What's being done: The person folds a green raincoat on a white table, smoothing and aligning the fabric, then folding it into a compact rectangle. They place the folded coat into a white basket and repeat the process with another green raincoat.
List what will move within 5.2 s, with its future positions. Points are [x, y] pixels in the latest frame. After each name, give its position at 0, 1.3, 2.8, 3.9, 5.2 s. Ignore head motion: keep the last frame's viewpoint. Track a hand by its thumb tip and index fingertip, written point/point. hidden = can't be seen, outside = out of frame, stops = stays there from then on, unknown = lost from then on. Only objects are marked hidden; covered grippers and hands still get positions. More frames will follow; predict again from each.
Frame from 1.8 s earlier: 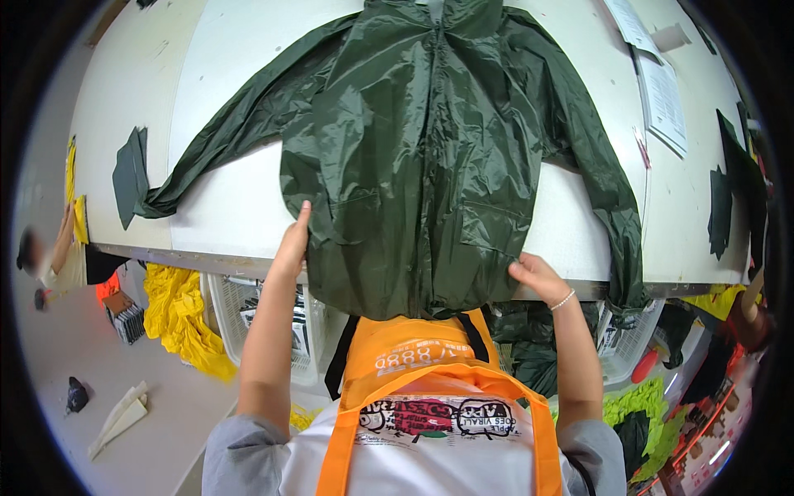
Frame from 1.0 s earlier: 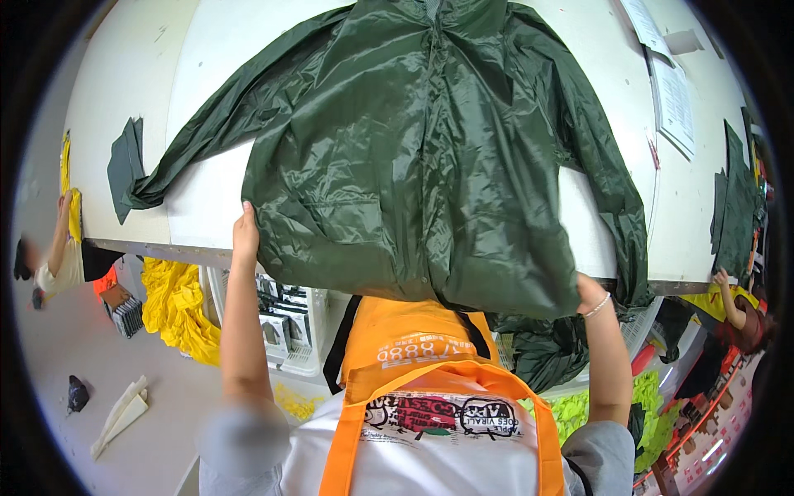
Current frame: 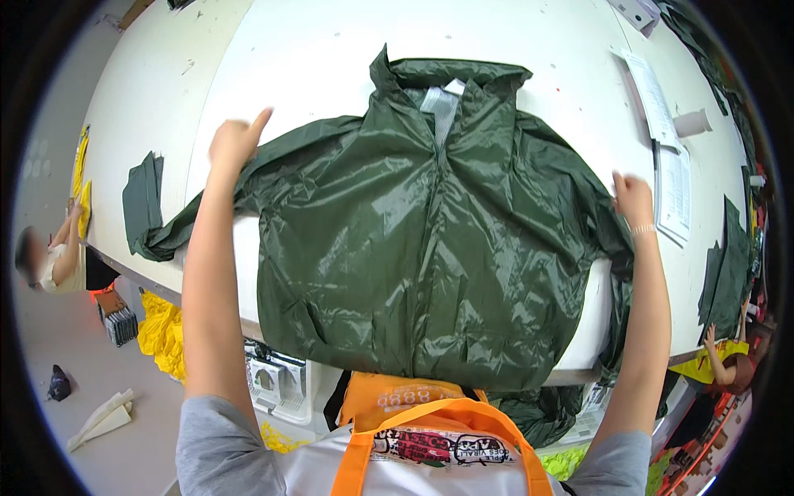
dark green raincoat: [428, 236] [432, 213] [429, 211] [438, 206] [426, 219]
left hand: [277, 114]/[255, 146] [401, 55]/[382, 76] [435, 192]/[426, 164] [438, 101]/[409, 115] [435, 172]/[404, 185]
right hand: [610, 175]/[615, 195] [424, 138]/[431, 133] [456, 104]/[466, 100] [459, 104]/[465, 105] [440, 198]/[446, 187]

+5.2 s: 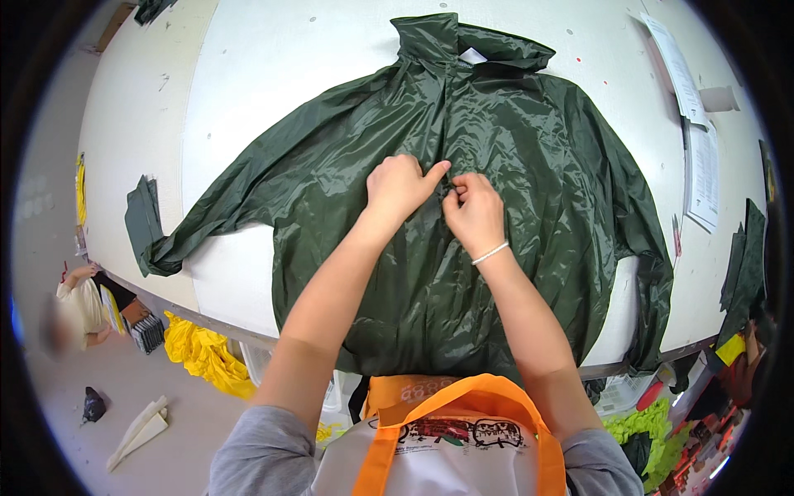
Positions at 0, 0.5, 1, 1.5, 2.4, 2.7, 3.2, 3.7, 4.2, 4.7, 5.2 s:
dark green raincoat: [440, 211] [448, 210] [444, 217] [442, 244] [470, 191] [468, 189] [473, 206] [469, 240] [472, 244] [472, 217] [476, 247]
left hand: [446, 166]/[412, 183] [447, 173]/[435, 186] [444, 169]/[433, 176] [324, 304]/[300, 283] [473, 195]/[460, 210] [471, 195]/[465, 216] [473, 252]/[446, 258] [462, 305]/[453, 321] [402, 338]/[392, 316] [383, 274]/[370, 248] [462, 335]/[444, 339]
right hand: [453, 194]/[459, 181] [456, 185]/[456, 180] [451, 193]/[454, 182] [570, 320]/[595, 302] [480, 213]/[482, 210] [468, 214]/[474, 216] [477, 265]/[484, 266] [459, 330]/[466, 323] [491, 336]/[502, 322] [561, 272]/[589, 252] [479, 356]/[480, 352]

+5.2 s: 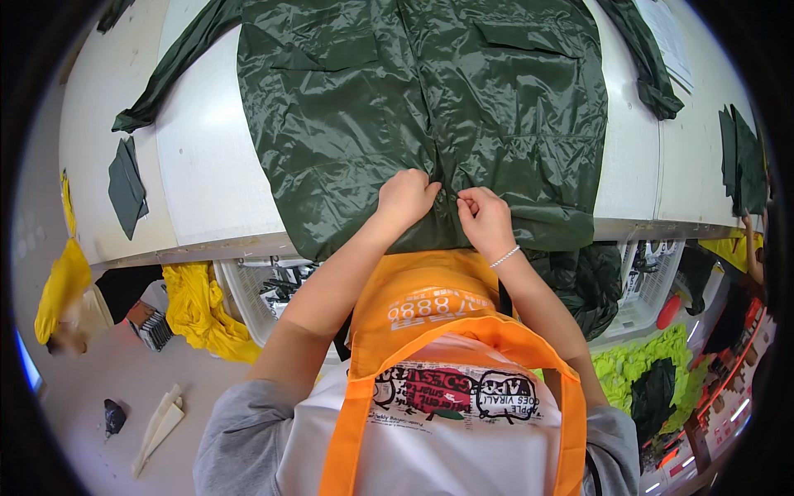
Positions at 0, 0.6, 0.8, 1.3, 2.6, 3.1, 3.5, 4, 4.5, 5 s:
dark green raincoat: [422, 68] [424, 71] [442, 52] [447, 38] [414, 59] [398, 42] [412, 44] [389, 43] [359, 33] [342, 56]
pink thread snips: hidden hidden hidden hidden hidden [380, 60] [388, 50] [370, 78] [357, 97] [309, 117]
left hand: [440, 185]/[421, 196] [433, 184]/[430, 200] [426, 184]/[420, 198] [426, 163]/[419, 125] [443, 186]/[427, 142] [307, 99]/[293, 103] [312, 92]/[297, 96] [245, 124]/[236, 127] [137, 140]/[132, 148] [282, 212]/[282, 205]
right hand: [463, 202]/[463, 198] [441, 205]/[450, 197] [436, 205]/[445, 199] [635, 95]/[645, 86] [547, 35]/[544, 52] [397, 77]/[401, 73] [390, 70]/[396, 73] [381, 85]/[380, 91] [382, 98]/[382, 95] [290, 160]/[296, 143]

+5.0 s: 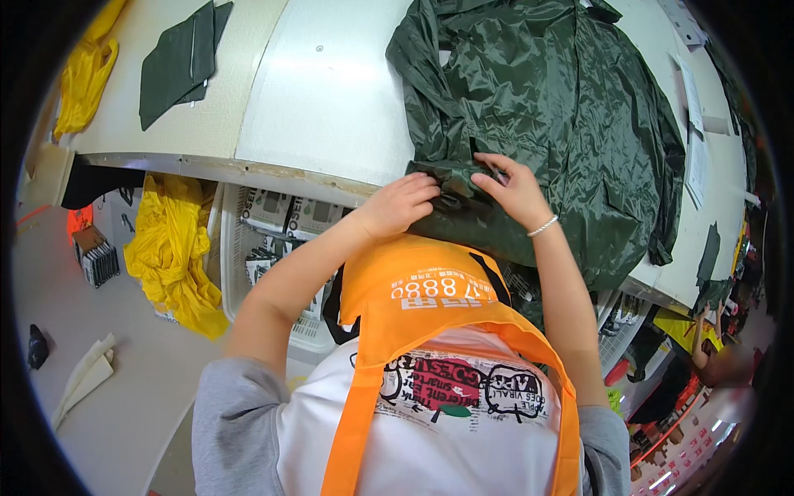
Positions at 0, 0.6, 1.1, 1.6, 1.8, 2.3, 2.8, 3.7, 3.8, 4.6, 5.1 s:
dark green raincoat: [564, 130] [574, 136] [580, 137] [580, 133] [580, 135] [583, 134] [580, 129] [576, 133] [576, 133] [565, 144] [570, 143]
pink thread snips: [534, 167] [514, 177] [500, 165] [490, 144] [499, 154] [496, 147] [489, 147] [477, 140] [478, 139] [510, 113] [459, 157]
left hand: [422, 212]/[428, 206] [462, 186]/[457, 167] [466, 176]/[464, 156] [460, 152]/[458, 146] [453, 139]/[453, 136] [453, 131]/[453, 128] [450, 130]/[452, 129] [449, 123]/[449, 128] [449, 122]/[449, 128] [366, 237]/[345, 213] [393, 83]/[386, 81]
right hand: [476, 176]/[478, 161] [483, 179]/[487, 154] [480, 162]/[483, 158] [475, 149]/[484, 140] [487, 157]/[496, 146] [484, 153]/[494, 145] [475, 153]/[484, 146] [468, 149]/[478, 139] [467, 149]/[477, 140] [489, 106]/[505, 117] [433, 161]/[453, 147]

